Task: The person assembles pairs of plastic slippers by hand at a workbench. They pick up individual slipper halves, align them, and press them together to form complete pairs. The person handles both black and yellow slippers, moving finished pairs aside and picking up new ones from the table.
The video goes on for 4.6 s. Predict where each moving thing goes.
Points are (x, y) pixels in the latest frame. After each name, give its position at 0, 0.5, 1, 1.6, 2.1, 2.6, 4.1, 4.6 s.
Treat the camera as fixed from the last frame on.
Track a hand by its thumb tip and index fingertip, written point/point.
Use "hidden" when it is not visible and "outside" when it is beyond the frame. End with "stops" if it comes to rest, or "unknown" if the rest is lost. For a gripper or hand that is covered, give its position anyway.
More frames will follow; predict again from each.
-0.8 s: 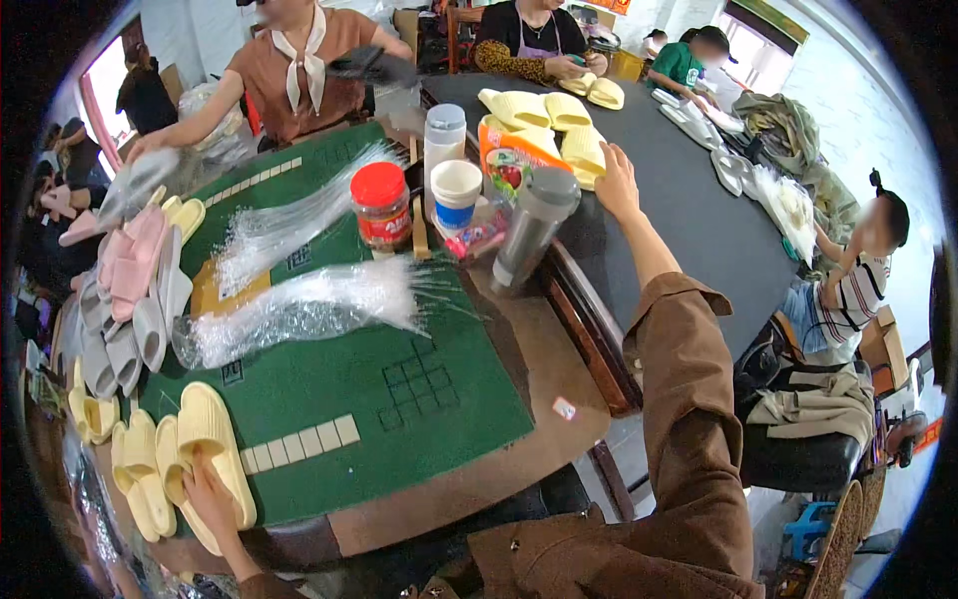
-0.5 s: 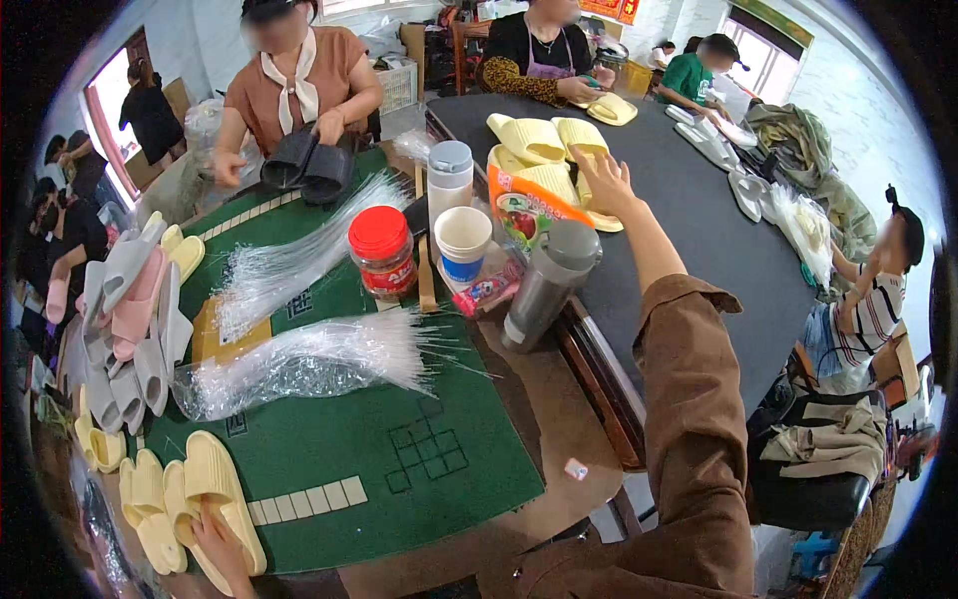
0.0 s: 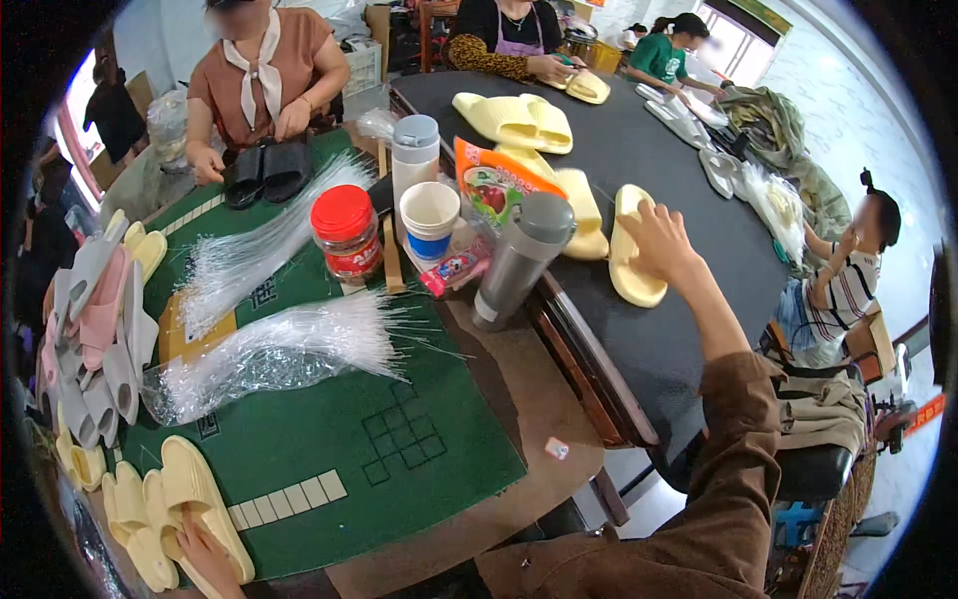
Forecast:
yellow slipper: (636, 247) (685, 345) (675, 333) (665, 366) (478, 516) (442, 489) stops
yellow slipper: (569, 207) (595, 266) (614, 291) (622, 309) (397, 527) (360, 504) (379, 518) (382, 520)
left hand: (196, 532)/(181, 511) (193, 531)/(179, 510) (192, 524)/(179, 503) (194, 516)/(179, 496) (205, 537)/(185, 525) (329, 510)/(293, 478) (390, 477)/(360, 444) (425, 476)/(387, 435)
right hand: (629, 257)/(624, 218) (677, 347)/(687, 308) (667, 358)/(673, 277) (656, 318)/(654, 298) (499, 509)/(467, 496) (466, 475)/(470, 420) (431, 442)/(422, 415) (435, 434)/(425, 414)

